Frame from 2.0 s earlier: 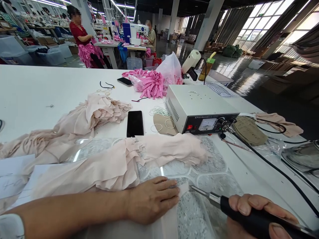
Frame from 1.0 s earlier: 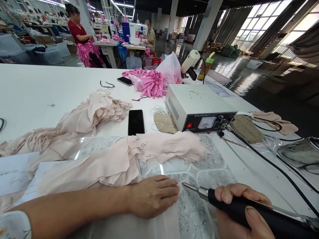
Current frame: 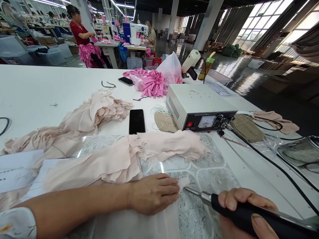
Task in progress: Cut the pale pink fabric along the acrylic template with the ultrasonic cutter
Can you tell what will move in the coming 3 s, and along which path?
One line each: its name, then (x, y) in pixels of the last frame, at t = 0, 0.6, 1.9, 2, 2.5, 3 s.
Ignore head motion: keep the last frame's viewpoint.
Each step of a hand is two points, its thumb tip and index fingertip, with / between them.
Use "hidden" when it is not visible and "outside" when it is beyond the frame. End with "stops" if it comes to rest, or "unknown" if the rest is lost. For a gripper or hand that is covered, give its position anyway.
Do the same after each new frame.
black handheld ultrasonic cutter: (252, 217) (252, 220) outside outside outside outside
single pale pink fabric piece: (160, 221) (161, 222) (169, 213) (172, 215) (173, 219) (174, 224)
left hand: (175, 202)/(178, 198) (175, 202)/(178, 199) outside/(176, 225) outside/(175, 226) (172, 236)/(178, 221) (176, 218)/(180, 214)
right hand: (255, 213)/(253, 206) (250, 210)/(249, 209) (261, 223)/(266, 215) (264, 225)/(268, 217) outside/(283, 231) outside

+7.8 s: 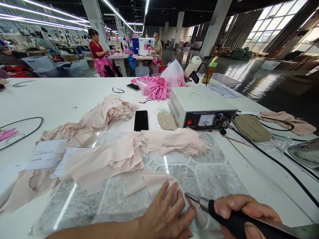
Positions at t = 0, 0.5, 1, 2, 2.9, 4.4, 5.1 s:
black handheld ultrasonic cutter: hidden hidden (242, 212) (244, 196) (246, 202) hidden (277, 225)
single pale pink fabric piece: (157, 185) (155, 184) (155, 184) (157, 182) (155, 181) (172, 194) (162, 199)
left hand: (194, 233)/(196, 206) (196, 231)/(195, 205) (197, 231)/(194, 204) (196, 238)/(196, 204) outside/(196, 204) (172, 197)/(183, 193) (160, 185)/(157, 185)

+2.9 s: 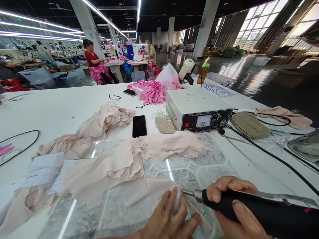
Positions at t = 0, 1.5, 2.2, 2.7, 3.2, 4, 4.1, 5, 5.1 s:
black handheld ultrasonic cutter: (249, 208) hidden (283, 231) outside outside outside outside outside outside
single pale pink fabric piece: (157, 189) (175, 202) (165, 207) (168, 215) (160, 216) (162, 216) (162, 217) (153, 218) (153, 217)
left hand: outside/(200, 211) (175, 206)/(186, 200) (162, 192)/(159, 193) (172, 203)/(179, 192) (178, 198)/(180, 200) (180, 194)/(181, 199) (180, 196)/(183, 202) (182, 212)/(185, 214) (182, 213)/(185, 215)

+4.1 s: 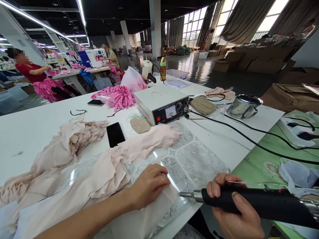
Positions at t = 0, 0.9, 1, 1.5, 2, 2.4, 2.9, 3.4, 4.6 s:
black handheld ultrasonic cutter: (252, 202) (242, 201) (241, 201) (237, 201) (237, 201) (232, 200) (227, 199) (225, 203) (255, 211)
single pale pink fabric piece: (156, 210) (148, 215) (148, 215) (146, 217) (144, 220) (144, 220) (144, 222) (143, 222) (154, 216)
left hand: (166, 183)/(170, 187) (170, 196)/(174, 196) (170, 196)/(174, 196) (171, 197)/(173, 196) (170, 198)/(173, 197) (170, 198)/(172, 197) (170, 197)/(171, 197) (170, 198)/(170, 198) (169, 198)/(175, 194)
right hand: (237, 193)/(230, 183) (237, 193)/(229, 184) (236, 192)/(229, 185) (236, 194)/(229, 185) (242, 196)/(236, 190) (236, 197)/(233, 191) (230, 194)/(228, 191) (227, 196)/(226, 194) (238, 195)/(234, 195)

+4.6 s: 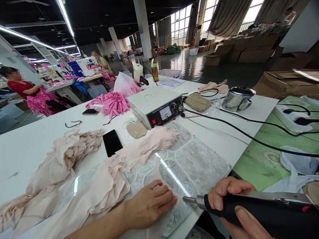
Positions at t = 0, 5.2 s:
black handheld ultrasonic cutter: (257, 214) (225, 199)
single pale pink fabric piece: (157, 228) (158, 213)
left hand: (171, 205)/(177, 200) (159, 188)/(165, 189)
right hand: (238, 199)/(234, 198) (212, 189)/(211, 187)

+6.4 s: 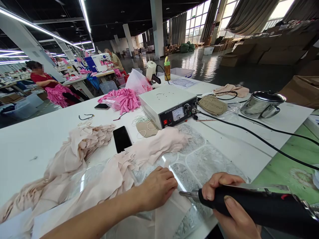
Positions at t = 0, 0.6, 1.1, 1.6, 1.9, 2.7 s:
black handheld ultrasonic cutter: (249, 205) (250, 204) (250, 203) (251, 203) (251, 203) (259, 211)
right hand: (228, 192)/(223, 185) (229, 191)/(224, 185) (228, 189)/(224, 184) (228, 190)/(225, 184) (229, 190)/(225, 184) (237, 196)/(235, 194)

